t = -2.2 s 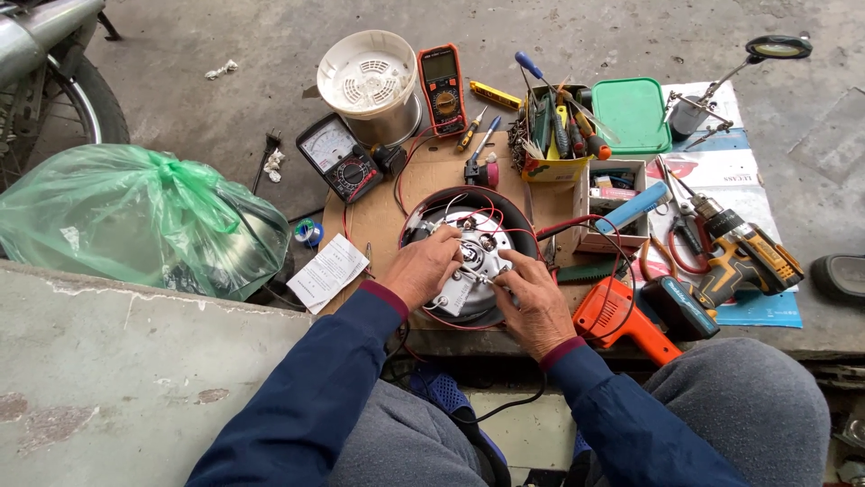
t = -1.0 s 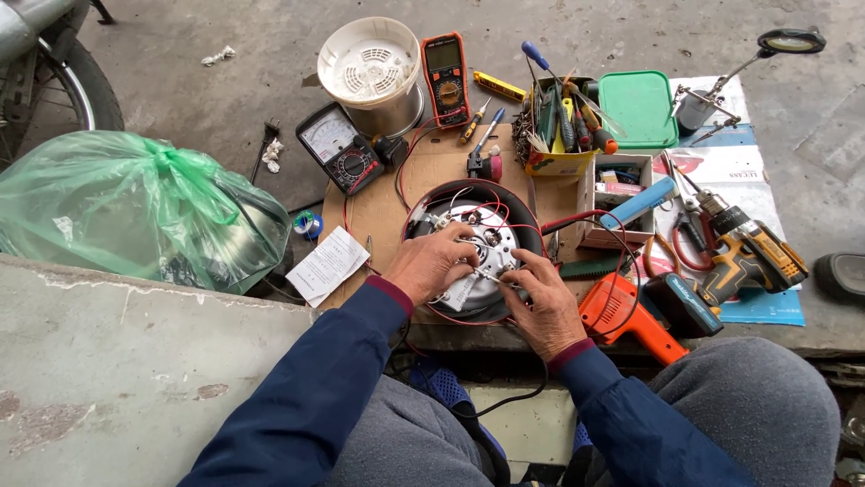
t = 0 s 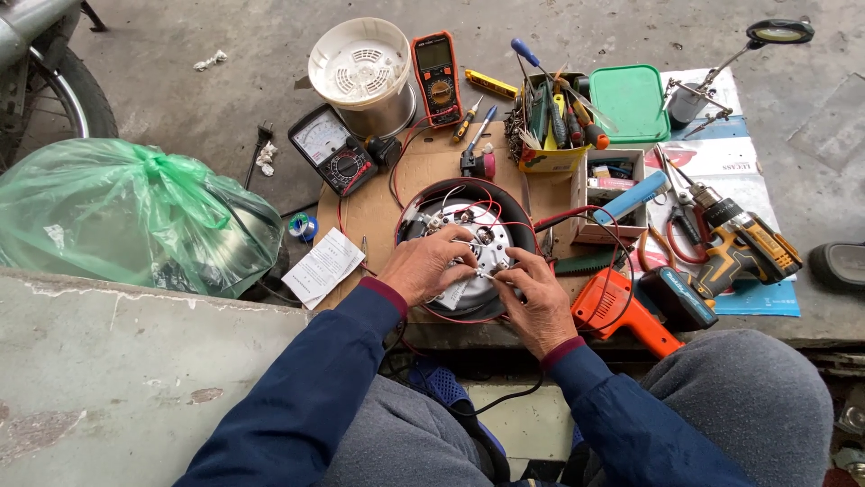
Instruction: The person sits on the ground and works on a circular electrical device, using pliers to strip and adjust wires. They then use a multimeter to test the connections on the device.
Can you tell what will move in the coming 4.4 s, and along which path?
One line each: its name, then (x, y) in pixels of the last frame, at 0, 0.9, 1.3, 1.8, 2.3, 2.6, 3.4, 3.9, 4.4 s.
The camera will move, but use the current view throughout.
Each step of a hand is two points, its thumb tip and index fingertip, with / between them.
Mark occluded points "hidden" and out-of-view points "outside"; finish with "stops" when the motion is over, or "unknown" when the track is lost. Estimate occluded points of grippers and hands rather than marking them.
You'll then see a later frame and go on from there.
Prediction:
red-handled long-nose pliers: hidden hidden hidden hidden (526, 265) (526, 265) (526, 265) (526, 265) (541, 248)
left hand: (472, 272)/(465, 268) (472, 274)/(466, 270) (473, 275)/(466, 271) (469, 283)/(467, 267) (451, 284)/(457, 278) (429, 298)/(438, 275) (406, 288)/(393, 279) (401, 293)/(394, 281) (405, 280)/(386, 279)
right hand: (497, 281)/(498, 278) (481, 277)/(483, 267) (476, 274)/(479, 269) (475, 278)/(480, 270) (834, 227)/(811, 228) (659, 253)/(658, 246) (620, 226)/(634, 213) (542, 278)/(559, 277) (539, 252)/(549, 253)

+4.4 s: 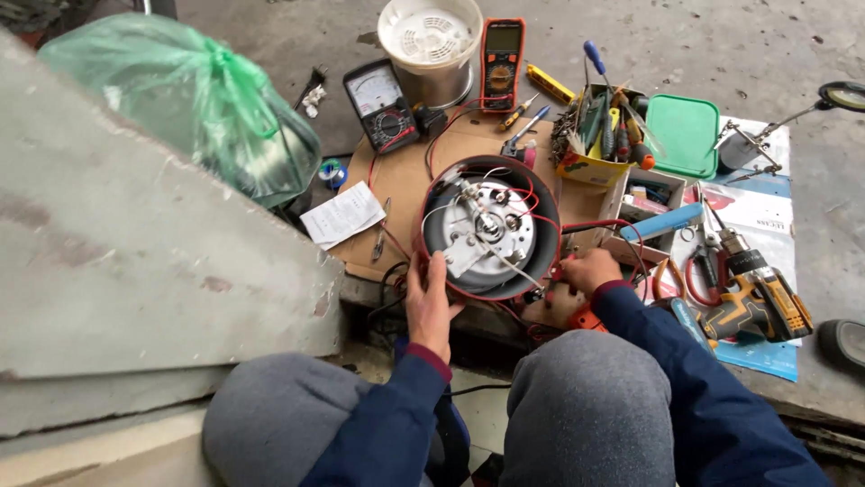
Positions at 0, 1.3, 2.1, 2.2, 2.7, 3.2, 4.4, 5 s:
red-handled long-nose pliers: (564, 262) (571, 317) (515, 319) stops
left hand: (442, 247)/(417, 246) (435, 254)/(425, 241) (433, 268)/(433, 262) (432, 268)/(431, 262) (433, 267)/(432, 261) (435, 267)/(434, 262) (484, 266)/(478, 262) (479, 266)/(475, 272)
right hand: (561, 266)/(569, 270) (574, 318)/(546, 325) (509, 327)/(505, 349) (512, 327)/(505, 346) (512, 324)/(506, 343) (513, 326)/(508, 346) (507, 323)/(514, 350) (511, 330)/(509, 348)

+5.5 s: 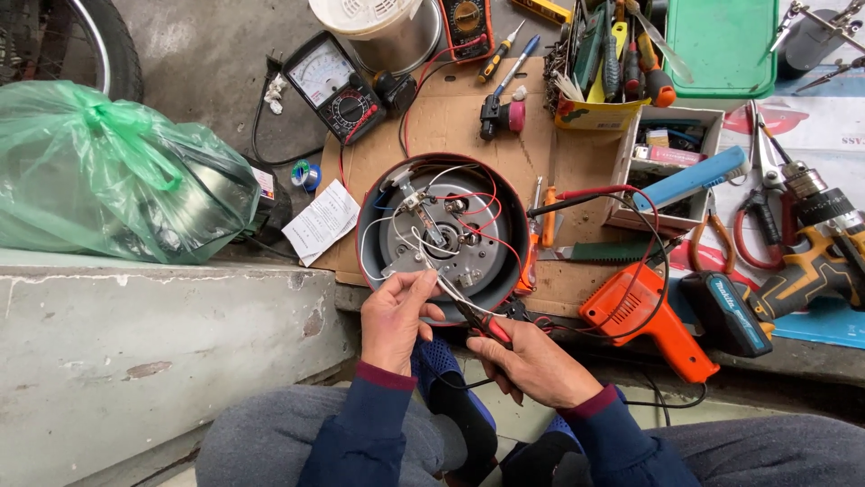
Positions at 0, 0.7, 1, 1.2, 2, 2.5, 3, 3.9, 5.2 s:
right hand: (475, 344)/(487, 364) (476, 346)/(486, 367) (477, 346)/(488, 367) (478, 345)/(493, 365) (477, 345)/(491, 367) (475, 343)/(494, 363) (476, 346)/(492, 364) (476, 343)/(491, 350) (466, 337)/(482, 335)

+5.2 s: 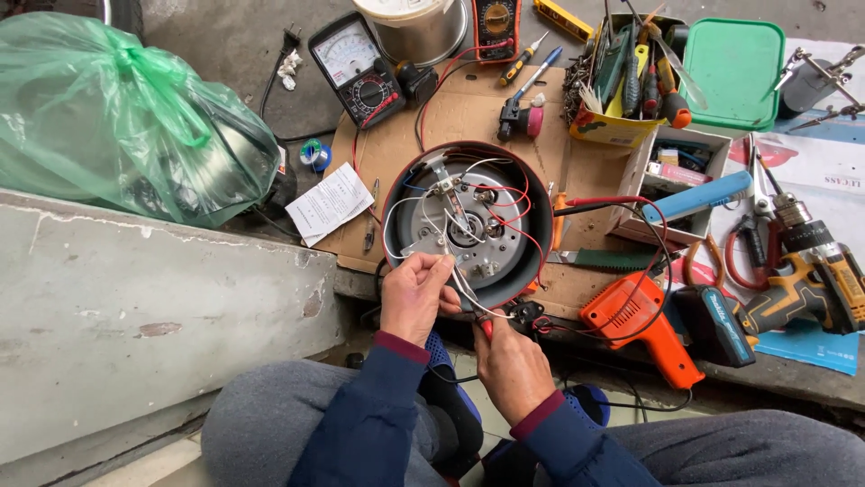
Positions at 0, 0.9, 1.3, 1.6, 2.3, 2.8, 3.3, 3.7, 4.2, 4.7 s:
red-handled long-nose pliers: (480, 317) (484, 319) (479, 319) (480, 317) (482, 315) (483, 318) (586, 365) (574, 260) (558, 274) (558, 274)
left hand: (449, 261)/(449, 270) (435, 262)/(431, 255) (445, 256)/(440, 247) (442, 258)/(439, 244) (440, 258)/(443, 245) (389, 272)/(377, 246) (430, 328)/(425, 308) (489, 347)/(488, 331) (520, 344)/(506, 321) (524, 360)/(501, 314)
right hand: (478, 332)/(493, 332) (476, 336)/(490, 357) (473, 339)/(487, 362) (473, 338)/(484, 355) (476, 337)/(488, 347) (478, 340)/(481, 353) (571, 382)/(576, 416) (565, 275)/(590, 247) (540, 331)/(539, 306) (547, 344)/(542, 335)

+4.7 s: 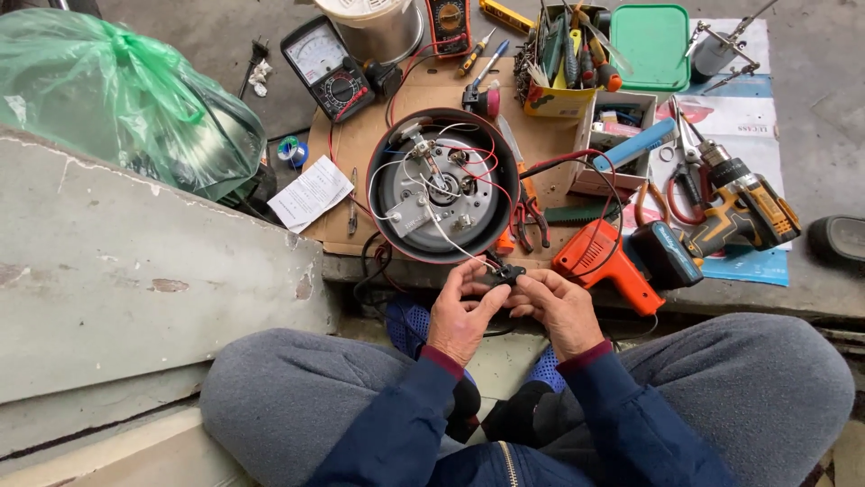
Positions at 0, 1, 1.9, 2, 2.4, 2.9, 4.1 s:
round red electric cooker base with exposed wiring: (443, 185) (443, 185) (457, 216) (462, 215) (481, 158) (491, 128) (465, 86)
black analog multimeter: (328, 69) (328, 69) (328, 69) (328, 69) (328, 69) (340, 79) (278, 37)
left hand: (507, 291)/(482, 261) (502, 291)/(494, 268) (437, 281)/(417, 257) (442, 282)/(420, 251) (470, 214)/(429, 206) (353, 132)/(343, 134) (253, 32)/(264, 47)
right hand: (524, 280)/(519, 276) (513, 283)/(508, 282) (509, 253)/(505, 234) (514, 252)/(507, 237) (528, 203)/(523, 196) (541, 165)/(537, 147) (512, 171)/(499, 188)

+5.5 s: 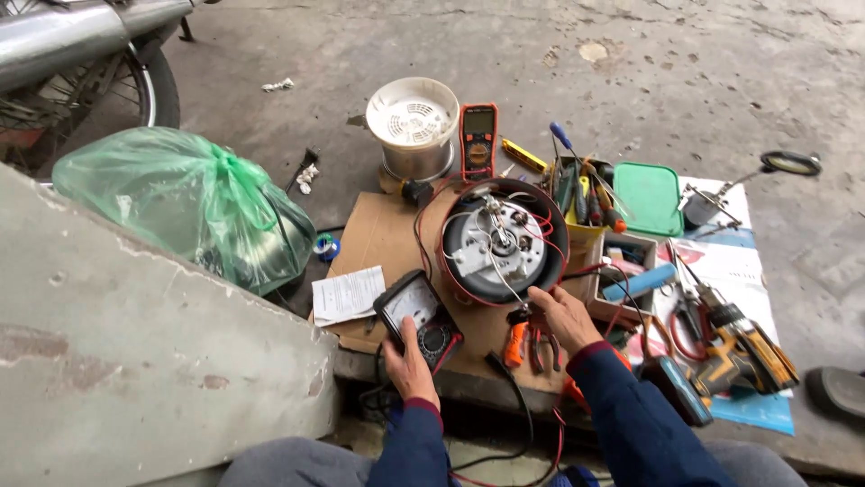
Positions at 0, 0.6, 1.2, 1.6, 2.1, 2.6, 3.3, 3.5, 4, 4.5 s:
round red electric cooker base with exposed wiring: (503, 243) (498, 200) (491, 179) stops
black analog multimeter: (418, 322) (421, 283) (360, 238) (375, 244) (415, 260) (440, 279) (433, 294) stops
red and black test probes with leads: (581, 272) (581, 272) (581, 272) (581, 272) (581, 272) (581, 272) (581, 272) (555, 290) (660, 247) (495, 420)
left hand: (407, 324)/(407, 328) (408, 287)/(403, 288) (342, 234)/(343, 244) (367, 235)/(357, 249) (404, 252)/(396, 259) (427, 280)/(414, 280) (563, 398)/(563, 395) (536, 381)/(547, 379) (535, 439)/(521, 462) (454, 374)/(475, 363)
right hand: (535, 291)/(529, 295) (533, 243)/(523, 237) (522, 214)/(535, 218) (434, 292)/(433, 296) (463, 276)/(449, 283) (573, 390)/(578, 385) (513, 439)/(512, 453) (573, 398)/(541, 380) (620, 267)/(613, 265) (497, 457)/(499, 479)

